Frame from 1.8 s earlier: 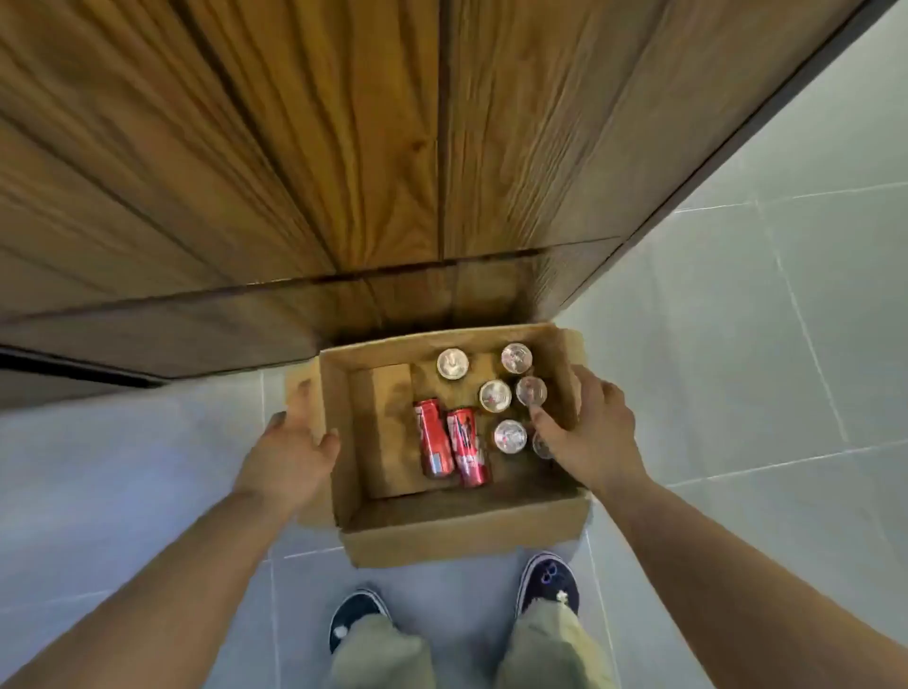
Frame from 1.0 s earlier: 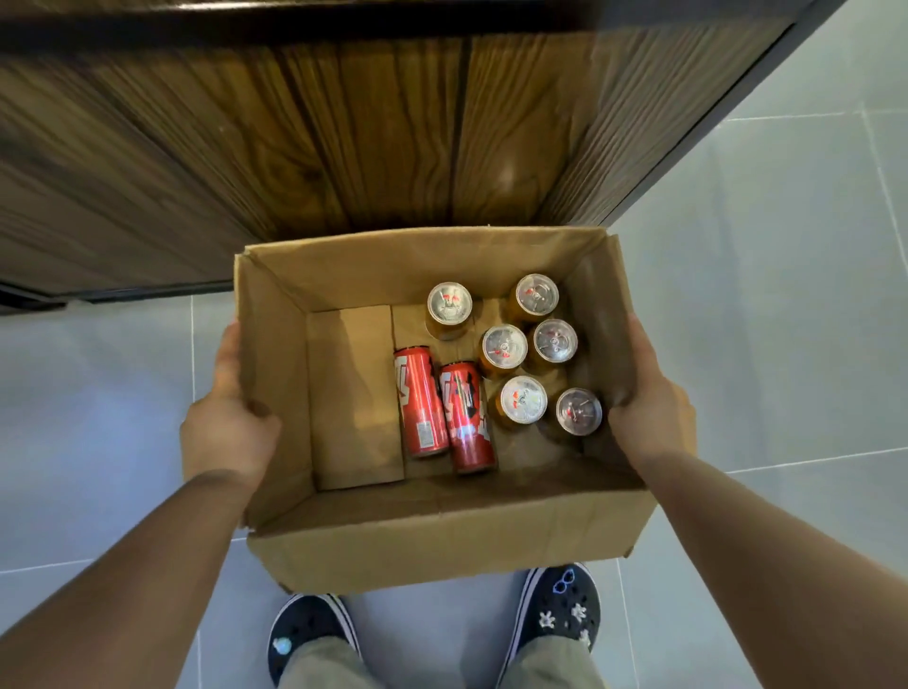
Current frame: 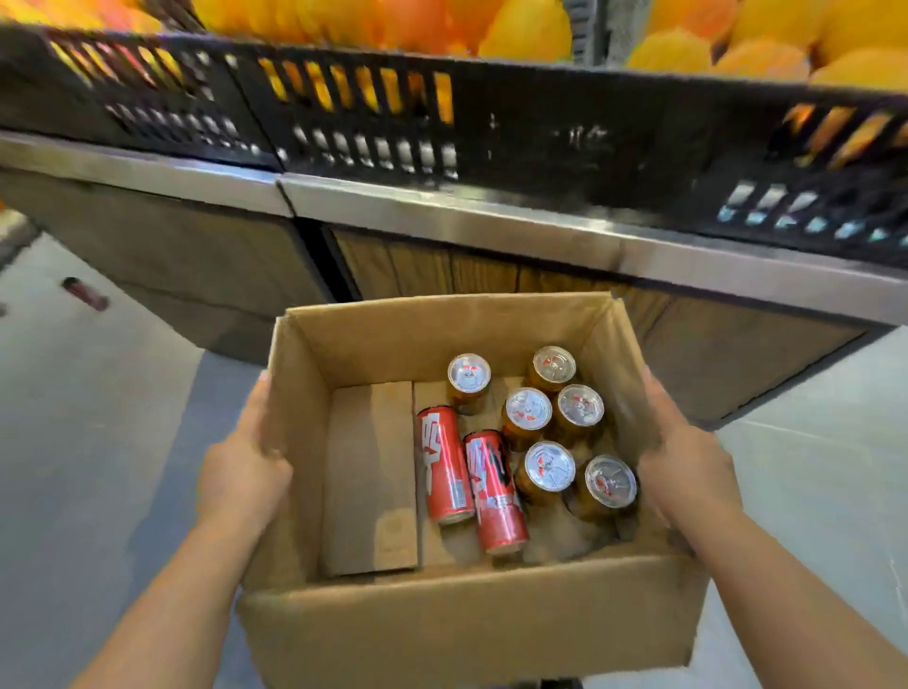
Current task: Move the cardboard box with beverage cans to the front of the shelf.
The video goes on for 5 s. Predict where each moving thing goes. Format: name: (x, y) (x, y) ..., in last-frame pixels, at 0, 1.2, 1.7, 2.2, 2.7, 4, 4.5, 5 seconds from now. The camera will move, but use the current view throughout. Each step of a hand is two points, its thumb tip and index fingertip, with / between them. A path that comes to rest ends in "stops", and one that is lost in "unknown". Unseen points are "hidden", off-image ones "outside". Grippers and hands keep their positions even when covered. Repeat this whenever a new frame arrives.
open cardboard box: (468, 483) outside outside outside outside outside outside outside
golden beverage can: (604, 487) outside outside outside outside outside outside outside
golden beverage can: (545, 473) outside outside outside outside outside outside outside
golden beverage can: (577, 412) outside outside outside outside outside outside outside
golden beverage can: (525, 418) outside outside outside outside outside outside outside
golden beverage can: (550, 371) outside outside outside outside outside outside outside
golden beverage can: (468, 381) outside outside outside outside outside outside outside
slim red beverage can: (444, 463) outside outside outside outside outside outside outside
slim red beverage can: (494, 492) outside outside outside outside outside outside outside
left hand: (271, 461)/(270, 370) outside unknown
right hand: (655, 454)/(642, 359) outside outside outside outside outside outside outside

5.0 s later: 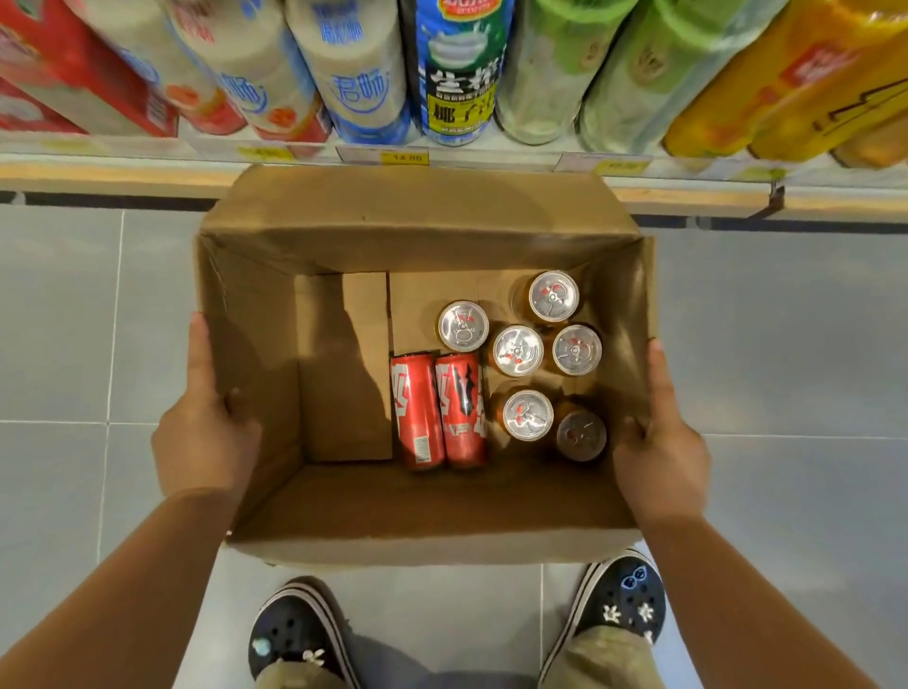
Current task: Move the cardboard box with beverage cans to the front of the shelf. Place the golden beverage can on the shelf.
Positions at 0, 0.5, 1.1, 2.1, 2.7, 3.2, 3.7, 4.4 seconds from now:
golden beverage can: (579, 432) (576, 432) (560, 437) hidden hidden hidden hidden hidden
slim red beverage can: (461, 409) (493, 424) stops
left hand: (232, 397)/(190, 313) (473, 472)/(474, 392) (518, 439)/(517, 368) unknown
right hand: (630, 414)/(663, 337) (566, 472)/(564, 414) (563, 462)/(563, 401) unknown

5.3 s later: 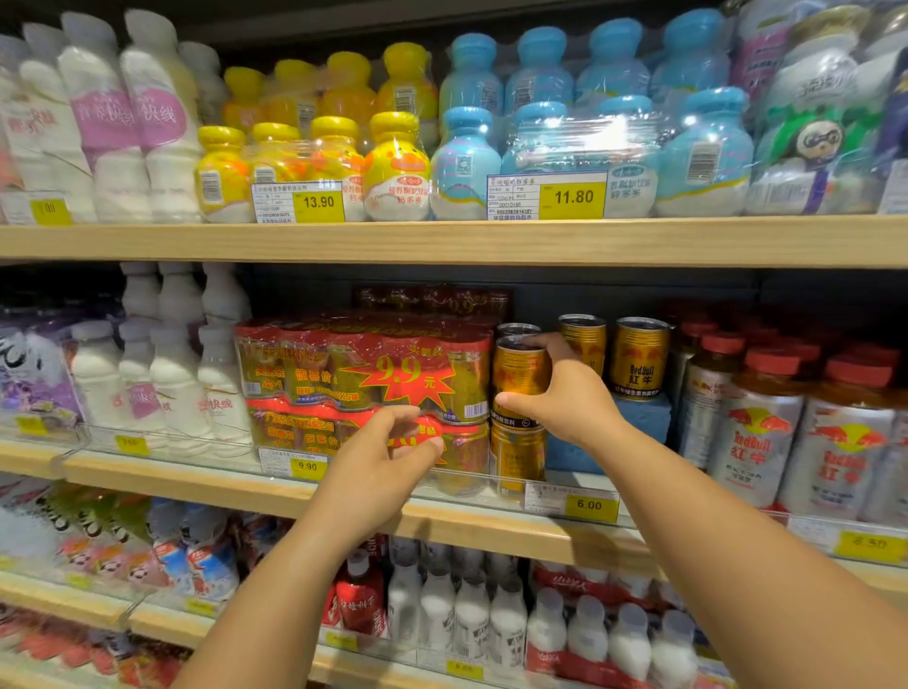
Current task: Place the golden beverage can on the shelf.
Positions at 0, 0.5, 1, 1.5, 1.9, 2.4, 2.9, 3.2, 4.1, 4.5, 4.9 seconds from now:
golden beverage can: (521, 381) (535, 364) stops
golden beverage can: hidden hidden outside outside outside outside outside outside (714, 484) (617, 402) (579, 442)
golden beverage can: hidden hidden outside outside outside outside outside outside (558, 479) (544, 436) (513, 427)
left hand: (444, 428)/(427, 395) (446, 432)/(439, 402) (495, 641)/(502, 662) outside outside outside outside outside (580, 468)/(558, 391) (554, 426)/(523, 367) (526, 420)/(504, 365)
right hand: (495, 392)/(524, 336) (501, 381)/(554, 310) (589, 628)/(588, 633) outside outside outside outside outside (705, 441)/(752, 350) (604, 381)/(638, 345) (558, 427)/(579, 414)

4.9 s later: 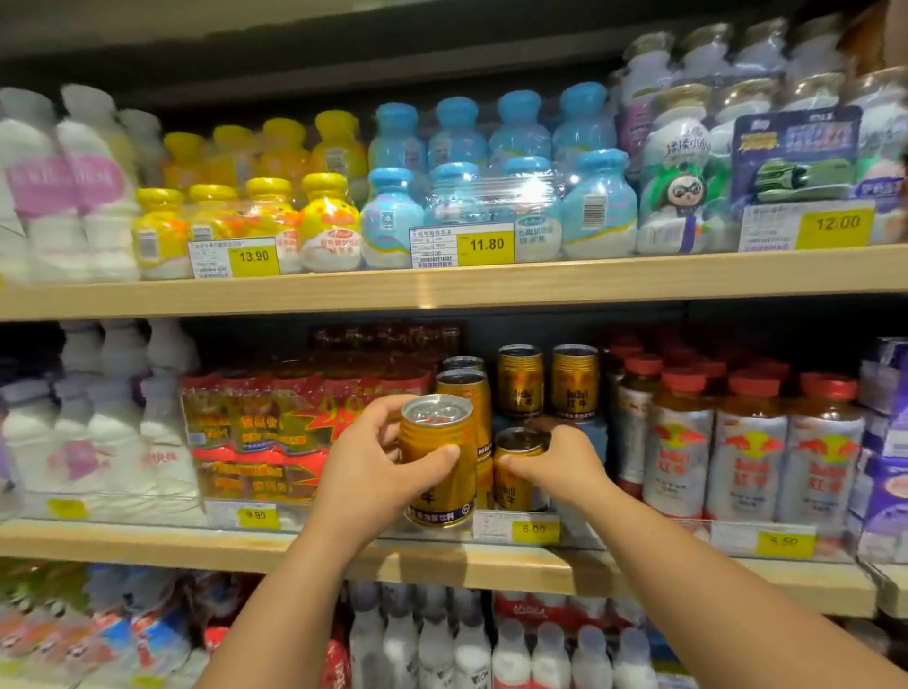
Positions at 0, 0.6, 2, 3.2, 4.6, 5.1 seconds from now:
golden beverage can: (437, 460) (464, 459) (521, 410) hidden hidden (515, 407)
left hand: (454, 452)/(432, 401) (480, 456)/(459, 407) (429, 402)/(416, 382) outside outside outside
right hand: (499, 455)/(520, 440) (465, 495)/(490, 373) (502, 421)/(536, 357) outside outside outside

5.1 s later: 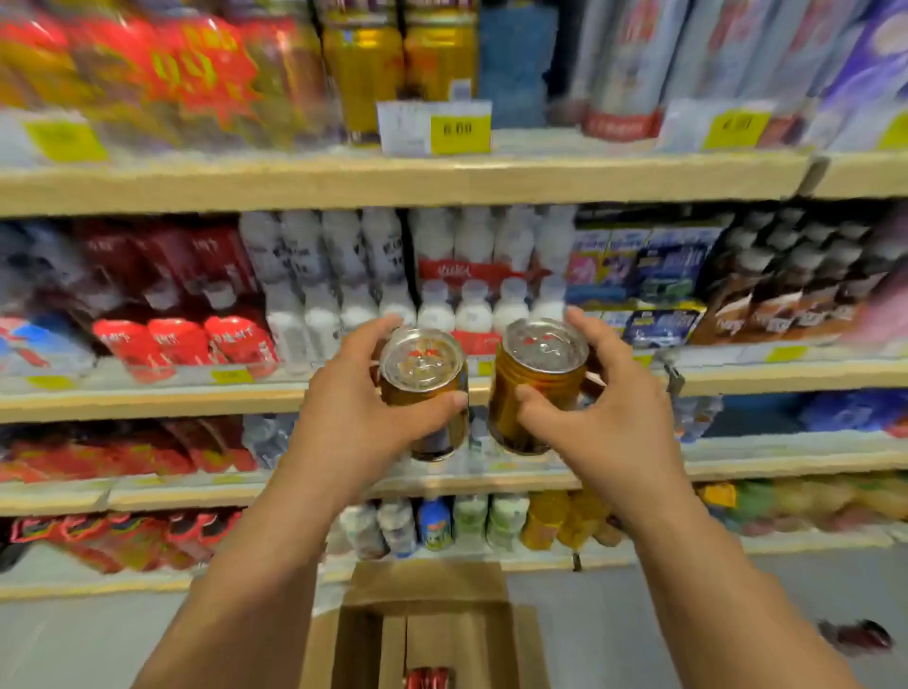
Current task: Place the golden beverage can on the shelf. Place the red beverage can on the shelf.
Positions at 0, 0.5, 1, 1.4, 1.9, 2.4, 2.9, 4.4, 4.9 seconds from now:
open cardboard box: (426, 636) (426, 636) (426, 636) (426, 636) (426, 636) (426, 636) (426, 636) (426, 636) (429, 678)
golden beverage can: (536, 385) hidden outside outside outside outside outside hidden hidden
golden beverage can: (424, 391) outside outside outside outside outside outside hidden hidden
slim red beverage can: (417, 679) (417, 679) (417, 679) (417, 679) (417, 679) (417, 679) (417, 679) (417, 679) outside
slim red beverage can: (441, 679) (441, 679) (441, 679) (441, 679) (441, 679) (441, 679) (441, 679) (441, 679) outside
left hand: (466, 402)/(417, 319) outside outside outside outside outside outside (366, 652)/(357, 626) outside/(337, 636)
right hand: (515, 389)/(558, 299) (575, 40)/outside outside (493, 27)/(533, 7) (476, 22)/outside outside outside (505, 657)/(516, 630) outside/(510, 635)

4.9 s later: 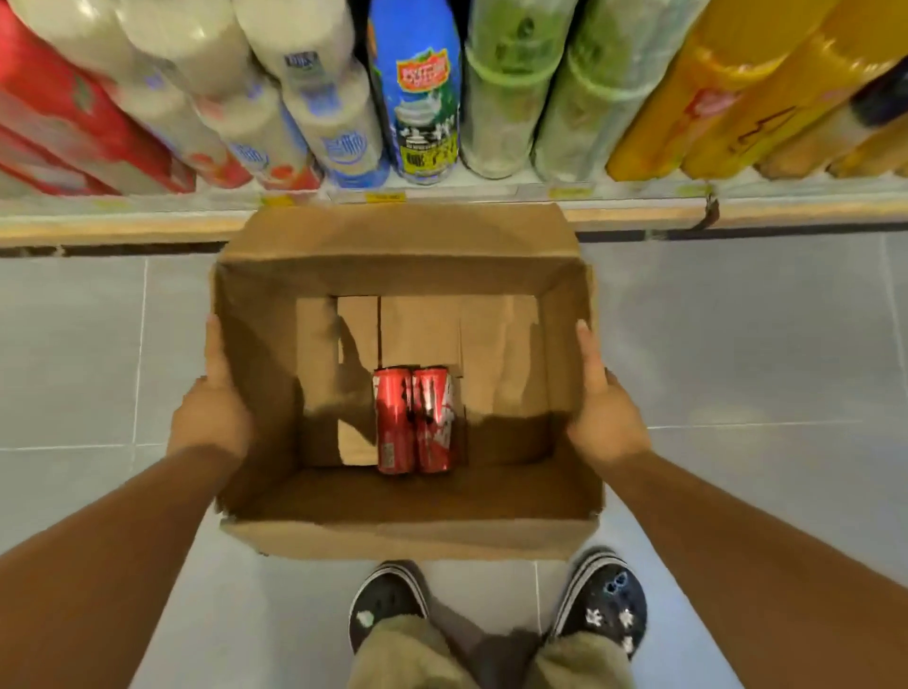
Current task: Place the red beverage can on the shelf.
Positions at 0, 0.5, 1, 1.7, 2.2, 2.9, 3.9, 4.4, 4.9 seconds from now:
open cardboard box: (407, 391) (620, 462) outside outside outside outside outside hidden hidden
slim red beverage can: (394, 420) (566, 475) outside outside outside outside hidden hidden hidden
slim red beverage can: (434, 419) (646, 482) outside outside outside outside hidden hidden hidden
left hand: (240, 400)/(208, 314) (347, 439)/(321, 283) outside outside outside outside/(877, 342) unknown
right hand: (581, 403)/(586, 319) (870, 482)/outside outside outside outside outside unknown

